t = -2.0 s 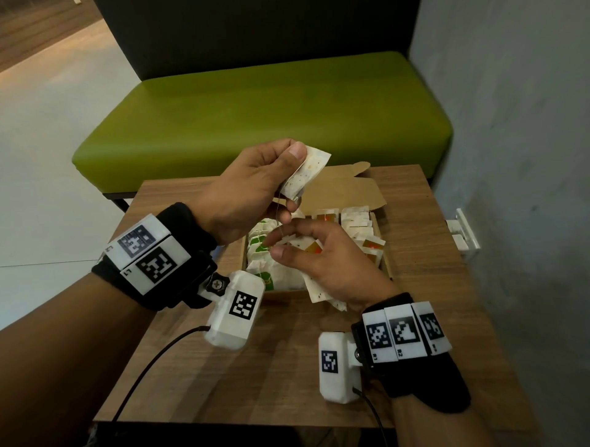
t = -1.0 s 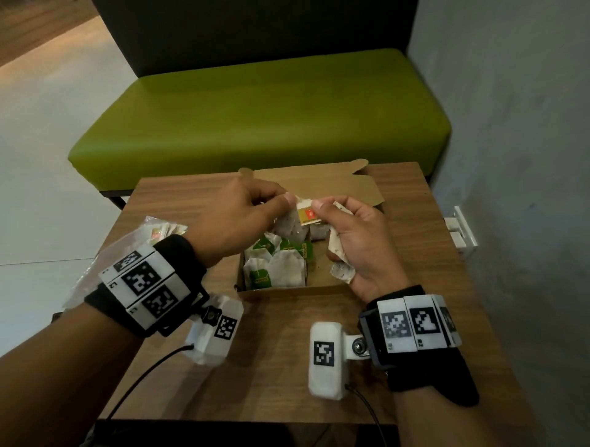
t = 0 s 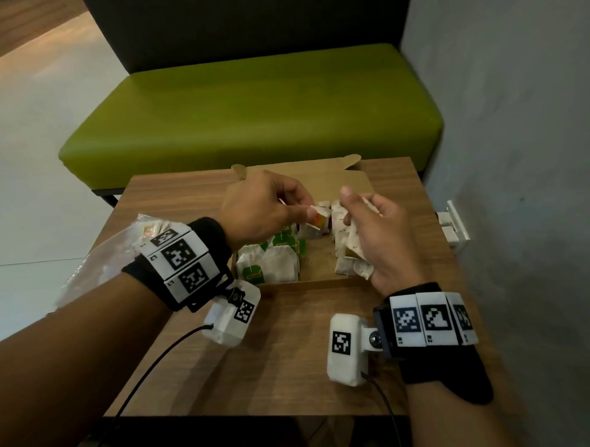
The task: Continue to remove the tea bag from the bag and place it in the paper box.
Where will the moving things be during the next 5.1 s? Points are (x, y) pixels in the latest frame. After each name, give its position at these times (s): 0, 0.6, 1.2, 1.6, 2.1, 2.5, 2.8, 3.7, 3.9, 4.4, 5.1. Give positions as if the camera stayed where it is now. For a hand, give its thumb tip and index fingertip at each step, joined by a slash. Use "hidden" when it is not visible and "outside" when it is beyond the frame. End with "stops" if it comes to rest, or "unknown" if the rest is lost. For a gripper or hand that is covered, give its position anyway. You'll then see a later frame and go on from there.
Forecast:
white tea bag with orange tag: hidden hidden (353, 215) (335, 218) (314, 190) (312, 200) (316, 188) (318, 223) (315, 230) stops
white tea bag with orange tag: hidden hidden hidden hidden hidden hidden hidden hidden (350, 204) (320, 200) (320, 192)
small bunch of white tea bags: (357, 247) (361, 246) (354, 241) (347, 256) (349, 253) (349, 265) (347, 266) (352, 252) (351, 259) stops
left hand: (317, 210)/(312, 210) (312, 213)/(312, 211) (348, 181)/(337, 190) (329, 224)/(330, 203) (306, 176)/(311, 174) (303, 188)/(315, 184) (317, 175)/(317, 186) (319, 200)/(315, 203) (332, 173)/(325, 192) (318, 203)/(316, 185) (319, 198)/(316, 194)
right hand: (341, 189)/(339, 205) (350, 186)/(342, 209) (388, 168)/(331, 198) (348, 177)/(327, 200) (339, 182)/(328, 200) (319, 196)/(321, 214) (320, 197)/(321, 208) (338, 206)/(339, 195) (329, 205)/(329, 196) (330, 195)/(321, 185) (339, 192)/(333, 193)

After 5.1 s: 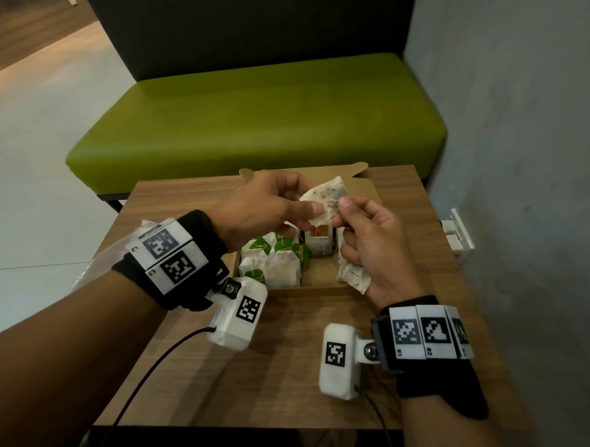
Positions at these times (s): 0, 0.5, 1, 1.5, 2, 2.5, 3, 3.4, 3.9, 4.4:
white tea bag with orange tag: (324, 200) (300, 184) (306, 153) (308, 187) (317, 230) (312, 226) (322, 206) (323, 203) (325, 242) (322, 249)
small bunch of white tea bags: (355, 271) (358, 285) (361, 289) (359, 274) (357, 271) (353, 278) (359, 286) (360, 287) hidden hidden
left hand: (324, 207)/(320, 203) (290, 173)/(296, 177) (296, 144)/(290, 157) (311, 164)/(313, 178) (325, 215)/(317, 214) (304, 199)/(316, 204) (314, 198)/(318, 186) (321, 196)/(320, 187) (323, 233)/(324, 229) (328, 219)/(320, 211)
right hand: (343, 201)/(337, 201) (327, 225)/(324, 226) (328, 221)/(319, 227) (339, 209)/(340, 206) (332, 202)/(339, 195) (315, 216)/(321, 214) (324, 199)/(316, 206) (317, 209)/(314, 210) (377, 181)/(353, 198) (397, 181)/(346, 201)

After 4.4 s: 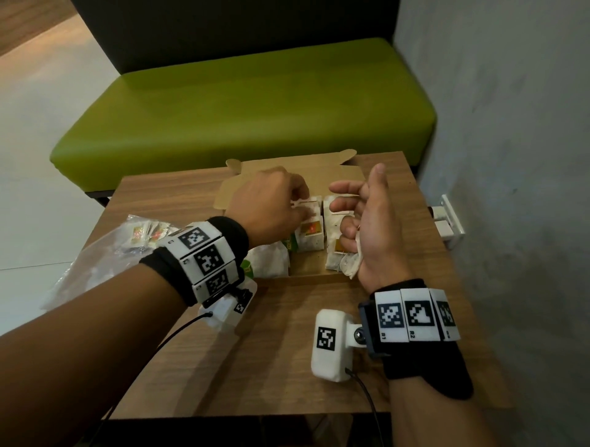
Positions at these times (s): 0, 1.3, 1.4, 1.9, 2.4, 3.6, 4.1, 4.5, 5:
white tea bag with orange tag: (352, 261) (295, 164) (290, 160) (296, 170) (296, 214) (295, 199) (290, 185) (283, 185) (290, 191)
left hand: (314, 207)/(306, 200) (291, 157)/(292, 158) (284, 147)/(288, 155) (286, 146)/(292, 166) (307, 199)/(302, 209) (310, 179)/(303, 182) (300, 164)/(297, 169) (293, 163)/(289, 167) (301, 173)/(292, 177)
right hand: (380, 166)/(330, 187) (311, 207)/(313, 187) (305, 210)/(304, 196) (308, 211)/(304, 194) (314, 197)/(322, 181) (314, 193)/(306, 187) (283, 217)/(286, 190) (292, 194)/(290, 187) (303, 189)/(301, 185)

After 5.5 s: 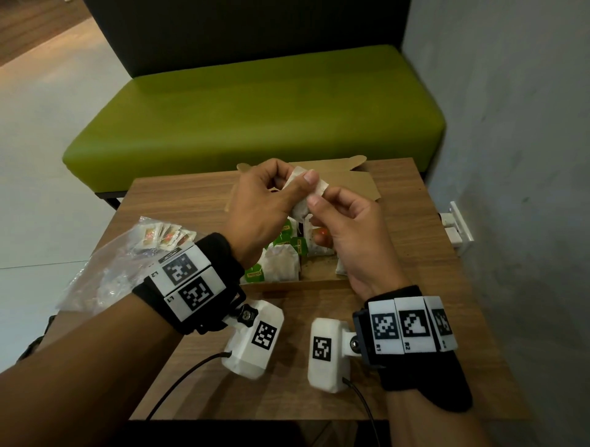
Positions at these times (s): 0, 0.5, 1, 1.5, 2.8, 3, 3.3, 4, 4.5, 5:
white tea bag with orange tag: (305, 192) (313, 195) (326, 194) (317, 203) (320, 245) (319, 249) stops
left hand: (313, 171)/(302, 186) (309, 194)/(310, 190) (318, 189)/(323, 192) (309, 195)/(305, 196) (258, 213)/(257, 222) (257, 213)/(256, 222) (260, 218)/(258, 225) (261, 218)/(260, 224) (261, 218)/(261, 224) (264, 222)/(261, 226)
right hand: (312, 194)/(307, 201) (323, 194)/(330, 190) (323, 185)/(327, 183) (318, 195)/(318, 189) (332, 233)/(327, 224) (345, 240)/(344, 212) (351, 268)/(358, 238) (364, 236)/(359, 241) (320, 253)/(331, 234) (318, 263)/(328, 247)

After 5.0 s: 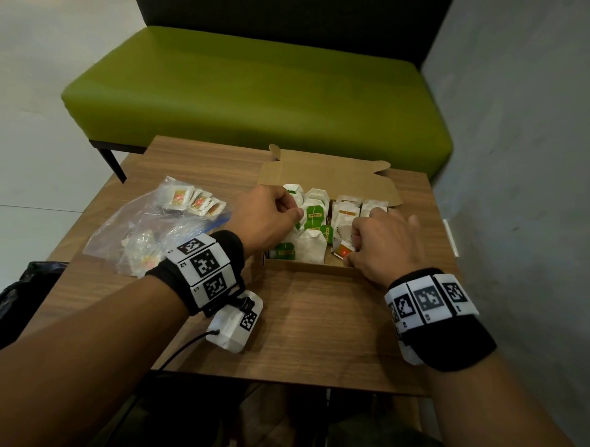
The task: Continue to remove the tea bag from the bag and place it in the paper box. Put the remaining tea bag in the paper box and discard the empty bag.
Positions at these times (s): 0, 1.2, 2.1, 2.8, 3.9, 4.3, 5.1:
clear plastic zip bag with blue seal: (146, 231) (172, 249) (167, 255) (174, 254) (149, 229) stops
stack of orange-tagged tea bags: (195, 201) (195, 201) (192, 211) (199, 218) (290, 174) (325, 210) (344, 212)
left hand: (303, 206)/(299, 210) (137, 227)/(153, 194) (150, 231)/(152, 232) (136, 223)/(141, 219) (271, 191)/(255, 156) (323, 213)/(322, 191) (355, 214)/(346, 185)
right hand: (342, 253)/(354, 240) (188, 251)/(189, 226) (175, 241)/(174, 242) (187, 241)/(184, 247) (270, 183)/(270, 165) (354, 188)/(325, 193) (372, 202)/(364, 185)

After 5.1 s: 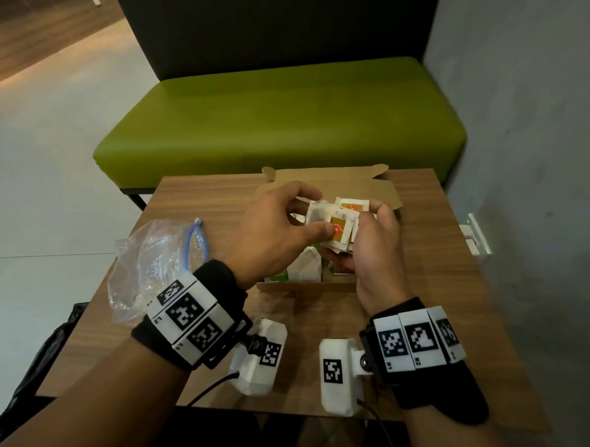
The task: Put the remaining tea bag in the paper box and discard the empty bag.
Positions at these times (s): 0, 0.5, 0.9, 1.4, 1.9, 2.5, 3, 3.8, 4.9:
stack of orange-tagged tea bags: (338, 224) (349, 224) (361, 219) (381, 227) (386, 226) (398, 226) (388, 230) (382, 235) (404, 226)
white tea bag with orange tag: hidden hidden hidden (348, 204) (355, 220) (346, 255) (346, 258) (349, 271) (349, 271)
white tea bag with orange tag: hidden hidden hidden hidden hidden hidden hidden (357, 218) (344, 249)
left hand: (336, 227)/(324, 198) (352, 207)/(342, 189) (351, 193)/(344, 184) (337, 205)/(339, 184) (352, 195)/(349, 196) (338, 238)/(341, 237) (341, 235)/(336, 235) (352, 213)/(340, 203) (341, 233)/(340, 233)
right hand: (358, 211)/(348, 194) (351, 190)/(322, 197) (350, 196)/(336, 191) (365, 204)/(359, 190) (359, 216)/(368, 216) (380, 212)/(383, 207) (381, 199)/(373, 205) (367, 204)/(359, 205) (382, 204)/(386, 206)

